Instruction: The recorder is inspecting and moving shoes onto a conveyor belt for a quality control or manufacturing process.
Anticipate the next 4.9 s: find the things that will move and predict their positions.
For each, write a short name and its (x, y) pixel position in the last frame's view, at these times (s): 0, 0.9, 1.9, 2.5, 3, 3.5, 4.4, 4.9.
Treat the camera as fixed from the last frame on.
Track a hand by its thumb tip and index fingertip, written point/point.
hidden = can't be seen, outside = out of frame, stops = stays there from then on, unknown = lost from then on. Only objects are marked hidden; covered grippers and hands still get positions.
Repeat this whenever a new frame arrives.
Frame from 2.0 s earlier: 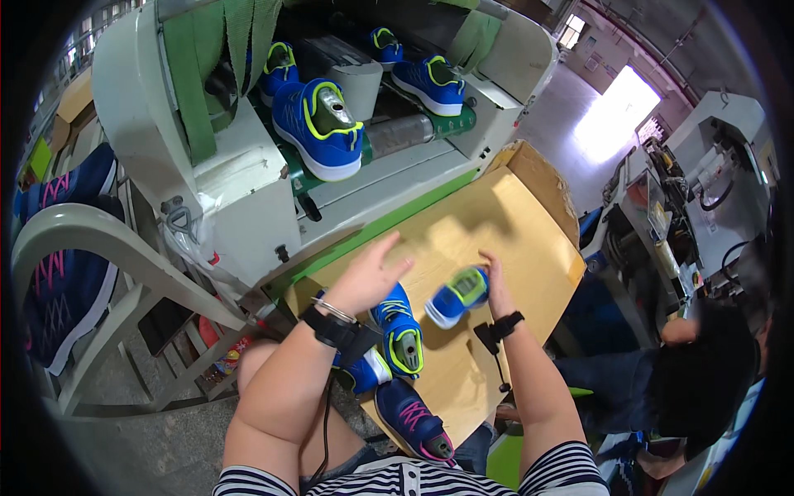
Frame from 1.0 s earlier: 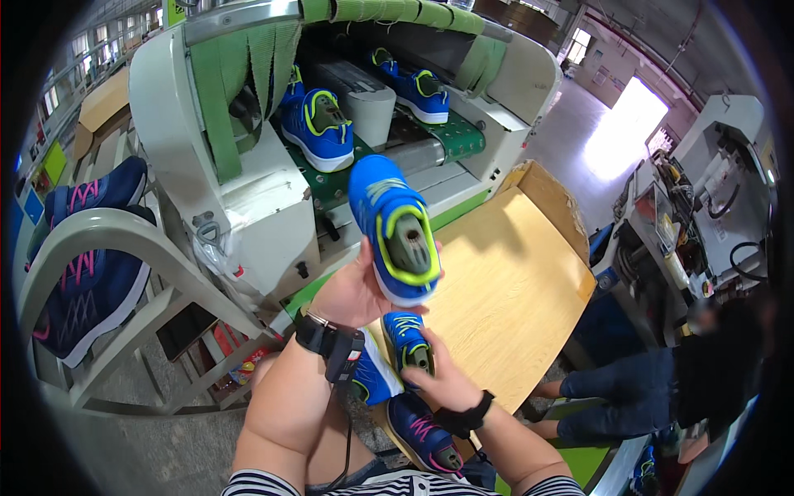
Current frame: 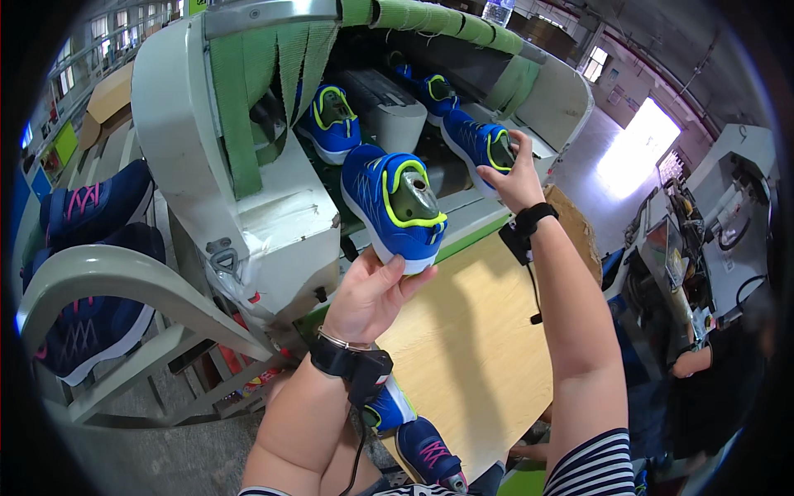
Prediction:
blue sneaker with lime trim: (392, 206) (356, 117) stops
blue sneaker with lime trim: (479, 149) (474, 99) stops
blue sneaker with lime trim: (388, 407) (388, 407) (388, 407) (373, 364) (536, 387) (461, 312) (321, 102) (321, 102)
blue sneaker with lime trim: hidden (441, 292) (489, 365) (494, 359) (494, 359) (538, 351) (504, 128) (465, 106)
blue sneaker with lime trim: hidden hidden hidden hidden (586, 287) (586, 287) (586, 287) (504, 320)
left hand: (402, 256)/(417, 229) (405, 258)/(404, 235) (410, 286)/(400, 258) (359, 359)/(355, 320) (448, 352)/(436, 311) (479, 332)/(455, 280) (431, 348)/(405, 304) (421, 352)/(397, 306)
right hand: (490, 160)/(511, 139) (439, 370)/(441, 330) (472, 379)/(499, 342) (374, 418)/(357, 365) (536, 416)/(547, 373) (503, 384)/(536, 362) (494, 161)/(511, 122) (478, 319)/(485, 309)

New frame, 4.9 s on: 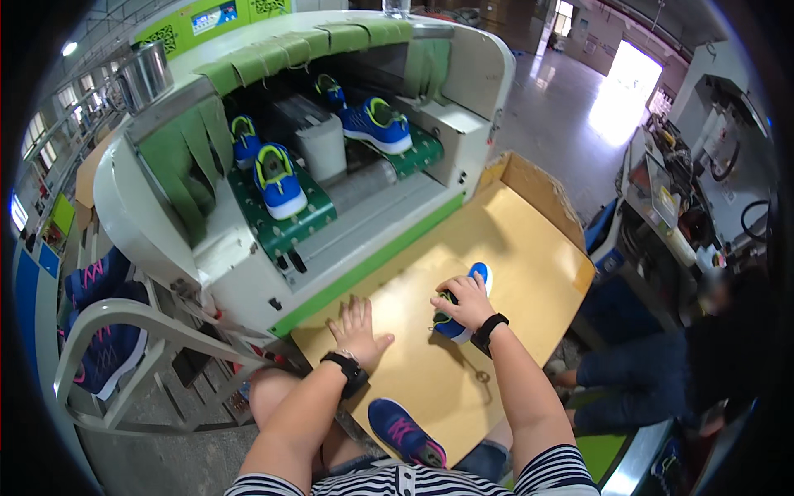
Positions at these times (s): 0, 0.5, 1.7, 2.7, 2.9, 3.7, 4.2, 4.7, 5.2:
blue sneaker with lime trim: (462, 301) (456, 346) (437, 360) (396, 350) (407, 349) (399, 355) stops
blue sneaker with lime trim: hidden hidden (457, 276) (441, 355) (446, 340) (440, 353) (437, 348) (440, 354) (437, 359)
left hand: (394, 340)/(366, 301) (375, 332)/(353, 296) (352, 280)/(346, 275) (398, 378)/(378, 325) (422, 360)/(395, 324) (418, 363)/(388, 334) (415, 359)/(385, 331) stops
right hand: (437, 303)/(447, 292) (440, 374)/(447, 346) (436, 388)/(461, 354) (441, 378)/(467, 346) (434, 367)/(465, 331) (433, 380)/(459, 342) (428, 378)/(456, 341) (428, 383)/(457, 346) (453, 338)/(460, 326)

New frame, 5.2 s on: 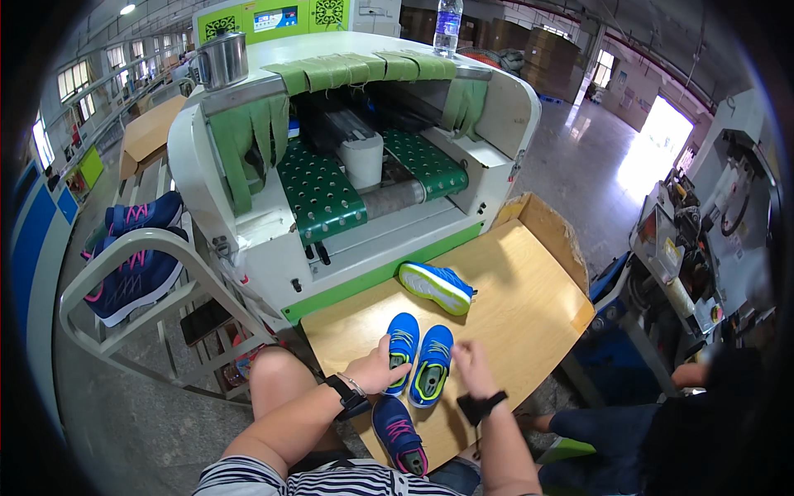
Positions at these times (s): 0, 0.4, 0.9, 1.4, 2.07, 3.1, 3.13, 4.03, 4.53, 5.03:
blue sneaker with lime trim: (399, 350) (404, 353) (390, 363) (390, 363) (406, 337) (469, 370) (468, 372) (440, 356) (439, 357) (441, 146)
blue sneaker with lime trim: (431, 366) (431, 366) (431, 366) (439, 361) (428, 150) (406, 131) stops
blue sneaker with lime trim: (435, 286) (444, 288) (396, 305) (321, 181) (309, 130) stops
blue sneaker with lime trim: hidden hidden hidden hidden hidden (494, 285) (494, 287) (398, 337) (322, 171) (338, 166)
left hand: (409, 367)/(385, 337) (416, 370)/(392, 340) (412, 299)/(375, 281) (350, 199)/(315, 161) (422, 373)/(420, 336) (477, 298)/(470, 265) (473, 297)/(468, 264) (401, 344)/(389, 314) (360, 189)/(310, 173) (367, 182)/(319, 159)
right hand: (450, 353)/(459, 344) (453, 291)/(470, 293) (425, 374)/(455, 338) (438, 381)/(462, 348) (450, 193)/(441, 166) (451, 391)/(485, 368) (448, 390)/(485, 368) (423, 388)/(466, 354) (442, 376)/(477, 352) (451, 179)/(464, 144)

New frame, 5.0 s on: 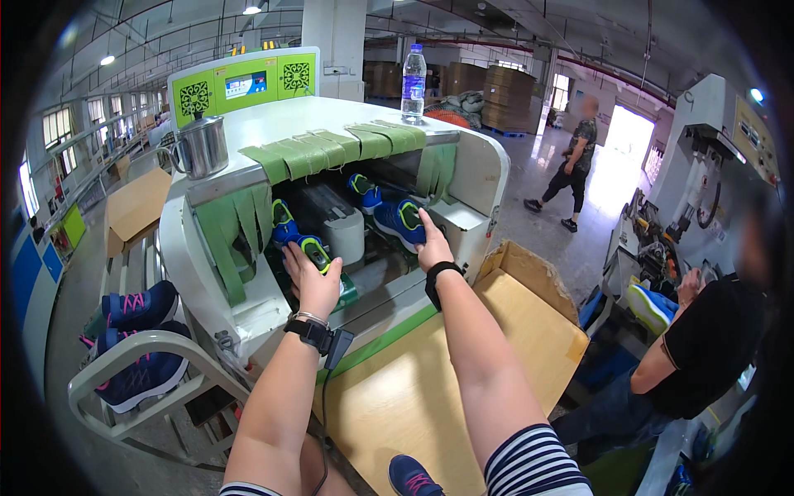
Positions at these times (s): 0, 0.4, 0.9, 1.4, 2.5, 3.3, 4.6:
blue sneaker with lime trim: (403, 223) (389, 215) stops
blue sneaker with lime trim: (651, 308) (651, 308) (651, 308) (651, 308) (426, 423) (424, 422) (423, 437)
left hand: (337, 262)/(288, 243) (363, 343)/(325, 310) (393, 434)/(360, 393) (395, 439)/(359, 397) unknown
right hand: (415, 245)/(423, 209) (417, 456)/(411, 425) (441, 423)/(449, 396) (465, 345)/(489, 328) (416, 440)/(418, 418) (415, 440)/(416, 418) (430, 389)/(431, 364)

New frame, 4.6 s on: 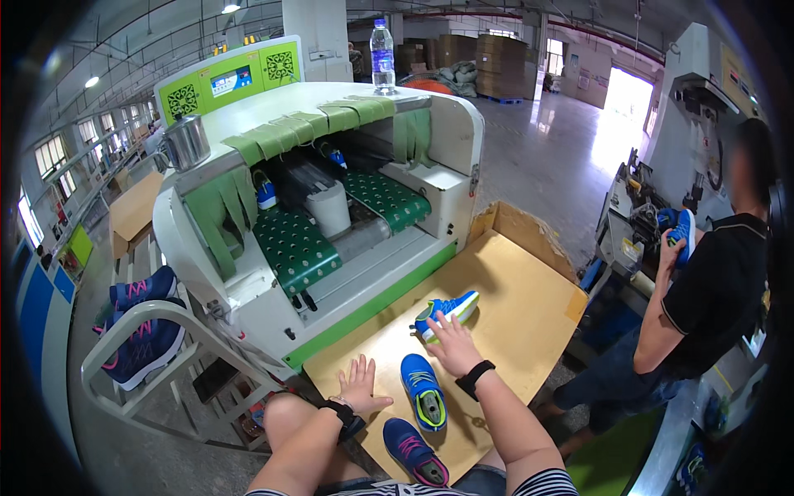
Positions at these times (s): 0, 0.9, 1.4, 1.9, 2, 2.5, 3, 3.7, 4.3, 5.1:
blue sneaker with lime trim: (423, 391) (423, 391) (423, 391) (423, 391) (423, 391) (423, 391) (423, 391) (423, 391) (338, 246) (283, 222)
blue sneaker with lime trim: (447, 314) (442, 370) (448, 382) (447, 380) (446, 381) (421, 400) stops
blue sneaker with lime trim: (681, 236) (681, 236) (681, 236) (681, 236) (681, 236) (681, 236) (456, 274) (494, 370) (451, 384) (363, 187)
right hand: (428, 351)/(429, 326) (449, 394)/(446, 364) (449, 405)/(457, 377) (448, 407)/(458, 378) (447, 407)/(458, 378) (441, 321)/(449, 306) (446, 301)/(451, 285) (493, 391)/(516, 370) (450, 413)/(468, 382) (401, 218)/(406, 181)

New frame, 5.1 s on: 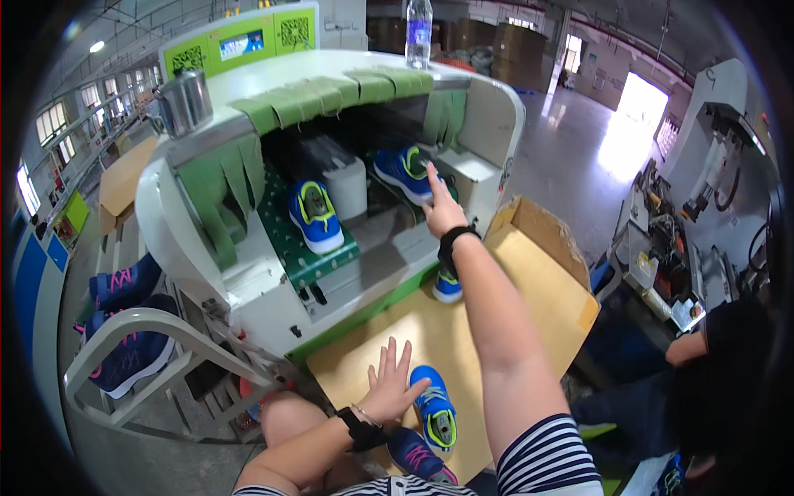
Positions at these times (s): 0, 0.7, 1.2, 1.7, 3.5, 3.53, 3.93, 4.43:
blue sneaker with lime trim: (407, 174) (392, 164) stops
blue sneaker with lime trim: (448, 285) (466, 284) (468, 370) (473, 395) (471, 403) stops
blue sneaker with lime trim: hidden (700, 258) hidden hidden (492, 304) (491, 309) (528, 389) (496, 393)
right hand: (427, 206)/(437, 166) (432, 273)/(448, 272) (471, 395)/(468, 394) (469, 418)/(467, 415) (497, 329)/(513, 316) (496, 335)/(512, 324) (556, 382)/(556, 370) (494, 417)/(506, 381)

